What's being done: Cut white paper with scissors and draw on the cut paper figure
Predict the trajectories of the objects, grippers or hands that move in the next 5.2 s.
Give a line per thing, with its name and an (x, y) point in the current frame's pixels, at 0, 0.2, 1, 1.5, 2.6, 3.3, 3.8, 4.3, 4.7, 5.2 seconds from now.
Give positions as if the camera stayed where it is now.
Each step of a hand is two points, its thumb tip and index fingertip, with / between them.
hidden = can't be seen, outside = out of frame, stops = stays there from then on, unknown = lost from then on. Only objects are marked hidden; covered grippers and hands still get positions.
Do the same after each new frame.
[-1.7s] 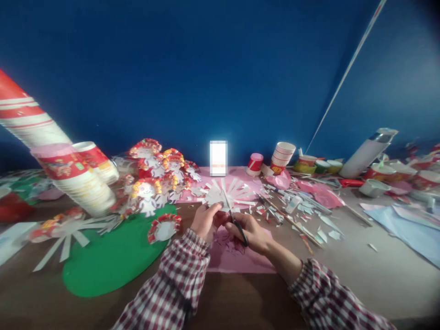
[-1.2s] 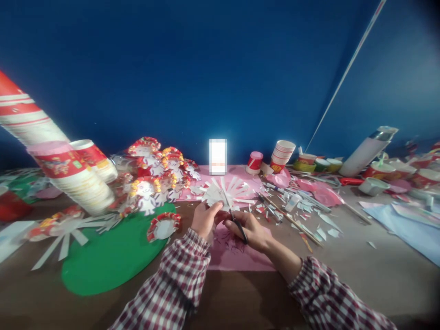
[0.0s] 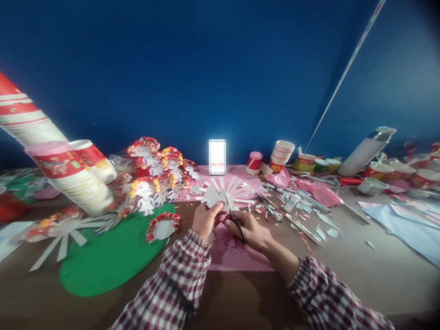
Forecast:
black-handled scissors: (230, 212) (230, 211) (231, 212) (230, 211) (230, 211) (231, 211) (230, 210) (240, 204) (254, 198) (255, 196)
white paper figure with radiating strips: (219, 195) (219, 196) (219, 196) (219, 197) (219, 198) (219, 198) (219, 198) (218, 197) (229, 197) (232, 200)
left hand: (224, 202)/(221, 202) (224, 202)/(221, 202) (226, 202)/(222, 202) (227, 202)/(221, 203) (227, 203)/(225, 204) (226, 203)/(224, 204) (227, 203)/(224, 205) (223, 201)/(220, 199) (234, 208)/(231, 205) (240, 215)/(238, 211)
right hand: (225, 223)/(226, 228) (224, 223)/(225, 227) (225, 222)/(226, 226) (225, 222)/(223, 225) (224, 223)/(223, 223) (224, 224)/(223, 223) (224, 221)/(227, 226) (232, 211)/(231, 211) (245, 199)/(243, 196) (247, 199)/(245, 200)

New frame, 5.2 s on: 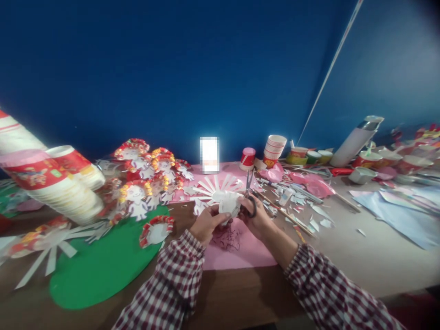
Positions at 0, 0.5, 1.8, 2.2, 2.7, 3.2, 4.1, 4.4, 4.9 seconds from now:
black-handled scissors: (247, 193) (249, 192) (225, 212) stops
white paper figure with radiating strips: (225, 199) (226, 199) (214, 193) stops
left hand: (233, 214)/(232, 209) (233, 212)/(231, 209) (221, 203)/(217, 201) stops
right hand: (240, 198)/(238, 198) (240, 197)/(239, 197) (220, 224)/(223, 226) stops

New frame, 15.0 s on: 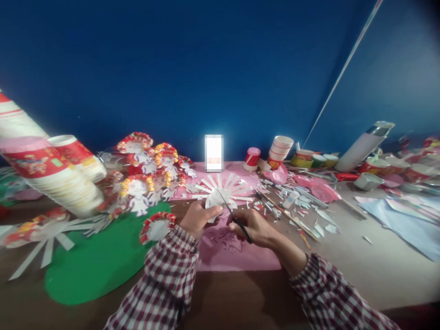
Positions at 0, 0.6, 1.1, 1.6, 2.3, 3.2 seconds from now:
black-handled scissors: (232, 214) (232, 219) (234, 205) (238, 203) (235, 206) (236, 206)
white paper figure with radiating strips: (218, 197) (218, 199) (223, 189) (226, 186) (225, 189) (224, 190)
left hand: (224, 207)/(220, 210) (223, 210)/(216, 212) (222, 195)/(219, 198) (234, 191)/(235, 198) (229, 195)/(229, 201) (231, 196)/(231, 201)
right hand: (227, 228)/(231, 228) (229, 232)/(232, 234) (229, 214)/(232, 222) (230, 210)/(232, 216) (227, 217)/(230, 219) (228, 216)/(229, 218)

